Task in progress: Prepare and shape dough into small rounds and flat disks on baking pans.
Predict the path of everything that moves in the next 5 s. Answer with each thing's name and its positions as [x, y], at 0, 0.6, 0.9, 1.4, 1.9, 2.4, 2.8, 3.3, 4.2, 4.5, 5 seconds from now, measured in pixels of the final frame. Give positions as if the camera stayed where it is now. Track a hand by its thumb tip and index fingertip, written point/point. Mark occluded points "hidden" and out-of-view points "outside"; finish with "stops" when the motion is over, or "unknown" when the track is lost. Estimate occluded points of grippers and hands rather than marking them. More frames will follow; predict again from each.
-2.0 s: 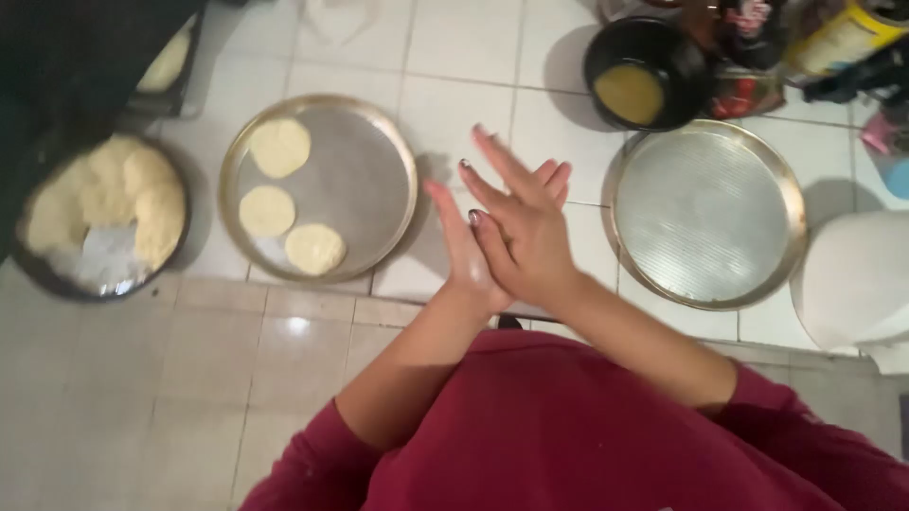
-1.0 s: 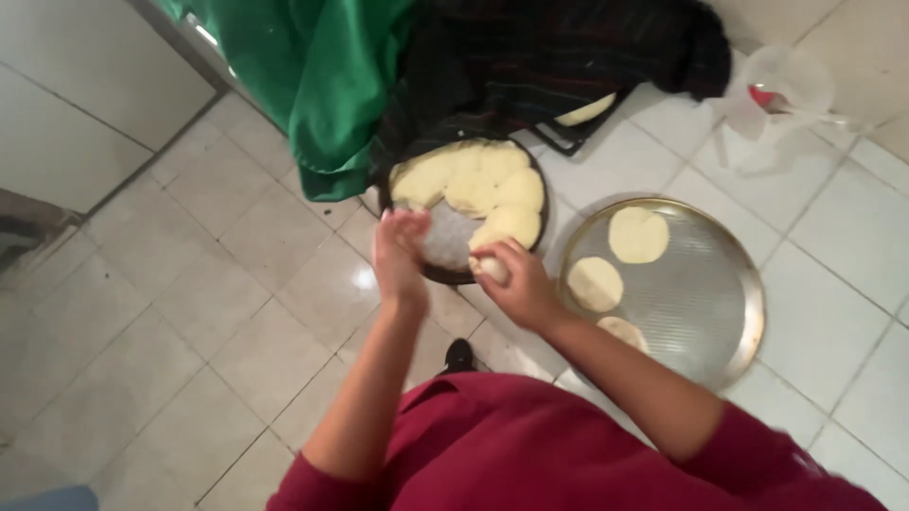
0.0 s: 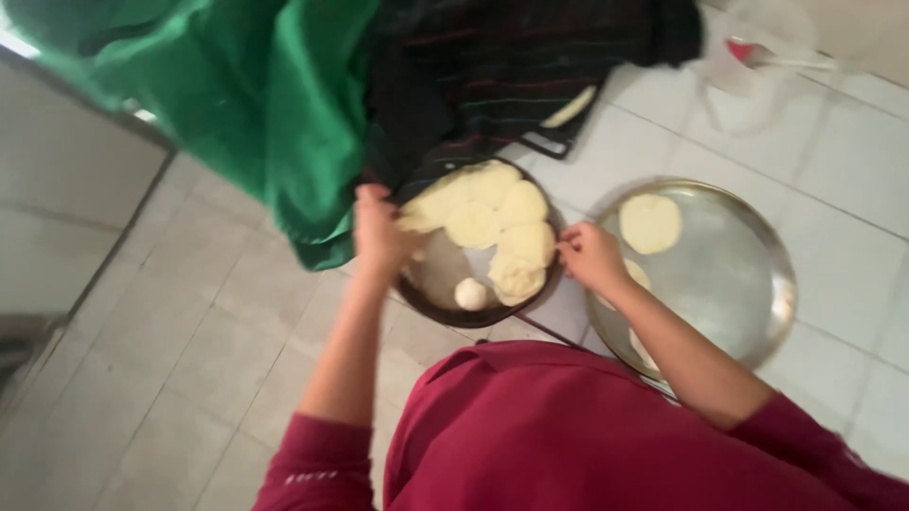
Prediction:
small dough piece: [422, 216] [440, 247] [428, 280] [610, 283] [810, 329] outside outside outside outside outside outside
left hand: [405, 230]/[380, 193] [401, 233]/[380, 184] [413, 252]/[405, 187] [555, 255]/[550, 204] [708, 325]/[703, 306] outside outside outside outside outside/[908, 357] outside/[900, 357]
right hand: [555, 244]/[560, 239] [472, 254]/[473, 216] [431, 301]/[416, 252] [623, 247]/[588, 224] [830, 303]/[826, 291] outside outside outside outside outside outside

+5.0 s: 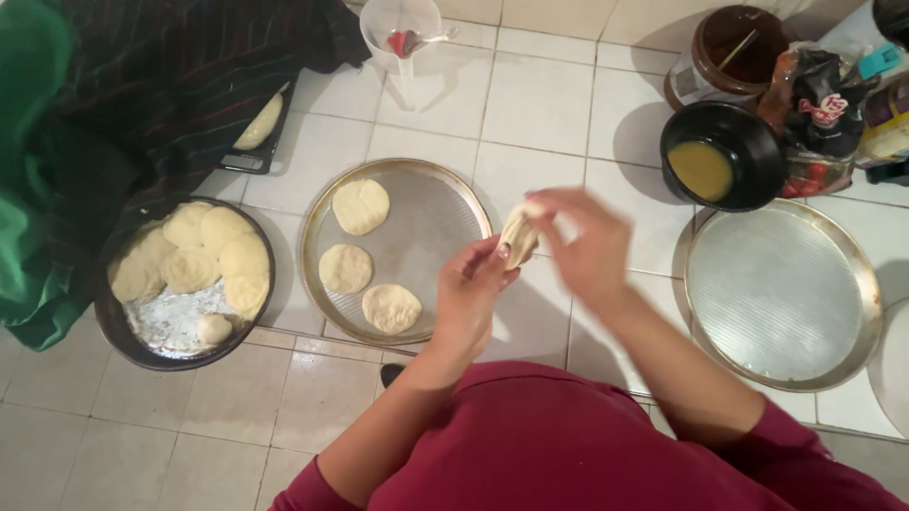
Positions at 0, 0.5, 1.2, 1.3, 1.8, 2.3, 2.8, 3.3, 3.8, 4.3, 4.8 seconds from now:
small dough piece: [520, 234] hidden hidden hidden hidden hidden hidden [383, 302] [322, 343] [198, 316] [141, 412]
left hand: [505, 253]/[509, 242] [489, 243]/[521, 216] [358, 207]/[492, 181] [317, 225]/[460, 177] [325, 240]/[467, 169] [305, 234]/[446, 161] [301, 245]/[463, 179] [262, 254]/[415, 183] [165, 302]/[295, 197] [80, 343]/[224, 236] outside/[122, 285]
right hand: [537, 214]/[533, 198] [493, 245]/[478, 196] [444, 259]/[412, 223] [453, 290]/[424, 256] [417, 281]/[384, 246] [410, 308]/[361, 288] [433, 289]/[405, 267] [353, 317]/[323, 284] [307, 331]/[276, 316] [182, 333]/[149, 318] [115, 425]/[90, 416]

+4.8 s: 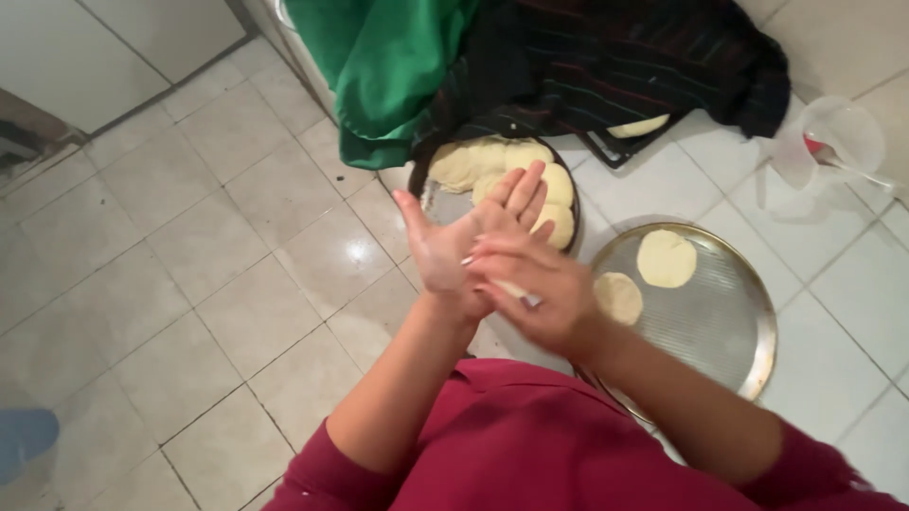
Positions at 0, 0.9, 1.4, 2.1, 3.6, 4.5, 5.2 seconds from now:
small dough piece: [513, 290] [446, 265] [414, 253] [443, 224] stops
small dough piece: [491, 189] [491, 189] [491, 189] [491, 189] [509, 193] [533, 164] [660, 232]
left hand: [394, 188]/[533, 170] [340, 224]/[450, 198] [300, 233]/[383, 189] [384, 262]/[399, 263] [403, 264]/[415, 260] [481, 231]/[482, 216] [633, 248]/[636, 243]
right hand: [485, 281]/[485, 262] [366, 291]/[372, 243] [407, 272]/[399, 237] [477, 274]/[469, 241] [522, 186]/[513, 179] [569, 152]/[563, 136] [701, 213]/[698, 190]

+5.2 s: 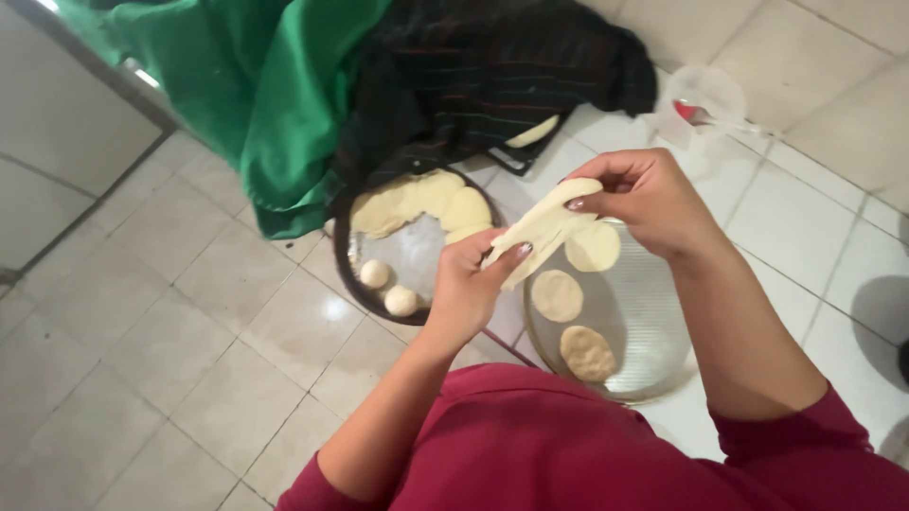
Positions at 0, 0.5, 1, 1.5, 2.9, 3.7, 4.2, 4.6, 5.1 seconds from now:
small dough piece: [543, 229] [722, 251] [898, 357] outside outside outside outside outside outside
left hand: [526, 248]/[531, 243] [627, 273]/[635, 245] [761, 356]/[753, 328] [780, 344]/[782, 334] [791, 358]/[807, 341] [789, 260]/[871, 283] [747, 256]/[873, 295] [801, 293]/[866, 313] [758, 260]/[844, 280]
right hand: [572, 204]/[564, 186] [678, 302]/[667, 263] [801, 356]/[804, 338] [795, 400]/[807, 381] [888, 365]/[895, 313] [833, 365]/[825, 323] [870, 338]/[871, 306] [872, 324]/[902, 288] [836, 396]/[842, 347]

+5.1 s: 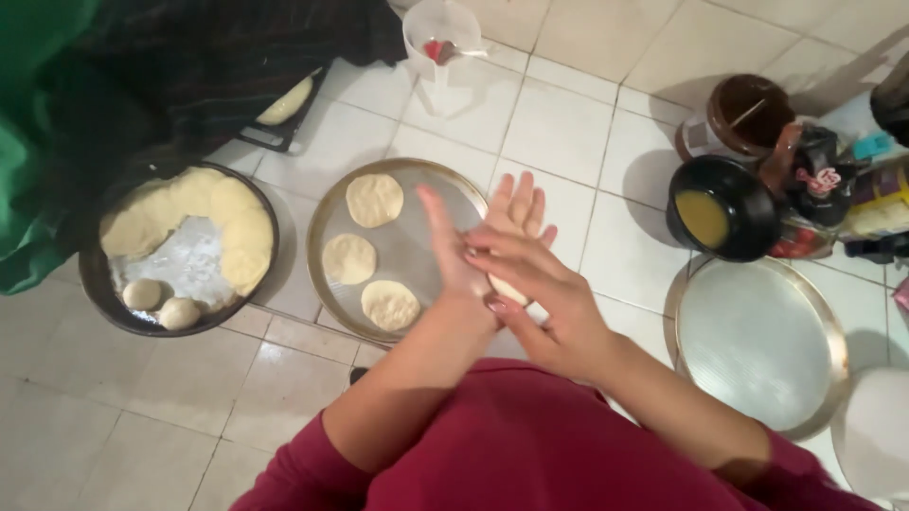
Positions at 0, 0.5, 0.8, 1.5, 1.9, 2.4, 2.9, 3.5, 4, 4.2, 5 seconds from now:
small dough piece: [508, 287] [531, 275] [542, 279] [504, 279] [485, 279] [338, 259] [232, 363] [133, 367] [195, 280] stops
small dough piece: [243, 271] [243, 271] [243, 271] [243, 271] [243, 271] [243, 271] [243, 271] [243, 271] [243, 271] [243, 271] [232, 298]
left hand: [424, 190]/[533, 182] [464, 198]/[581, 196] [537, 216]/[597, 205] [436, 214]/[570, 199] [362, 201]/[496, 186] [219, 256]/[347, 210] [13, 357]/[171, 253] outside/[101, 276] outside/[30, 337] outside/[46, 341] [73, 356]/[98, 345]
right hand: [504, 296]/[485, 250] [525, 290]/[542, 197] [551, 293]/[539, 218] [487, 319]/[471, 264] [449, 282]/[435, 255] [281, 270]/[253, 235] [162, 375]/[130, 368] [83, 380]/[24, 356] [185, 291]/[160, 272] [190, 272]/[166, 243] [247, 301]/[216, 301]

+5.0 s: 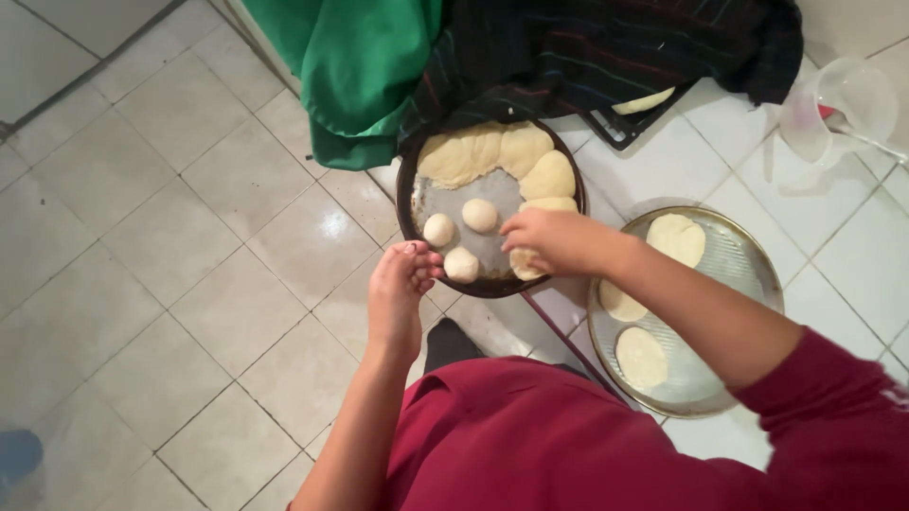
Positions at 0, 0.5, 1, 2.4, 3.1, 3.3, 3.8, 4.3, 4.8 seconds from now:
small dough piece: [528, 261] [533, 261] [574, 247] [668, 241] [842, 378] outside outside outside outside
left hand: [405, 249]/[422, 249] [425, 267]/[439, 265] [516, 283]/[505, 266] [654, 250]/[647, 223] [817, 347]/[818, 341] [865, 380]/[862, 379] [902, 422]/[898, 413] [904, 452]/[896, 439] outside
right hand: [531, 266]/[507, 252] [535, 258]/[533, 254] [590, 241]/[580, 239] [680, 255]/[685, 225] [847, 374]/[851, 369] outside outside outside outside

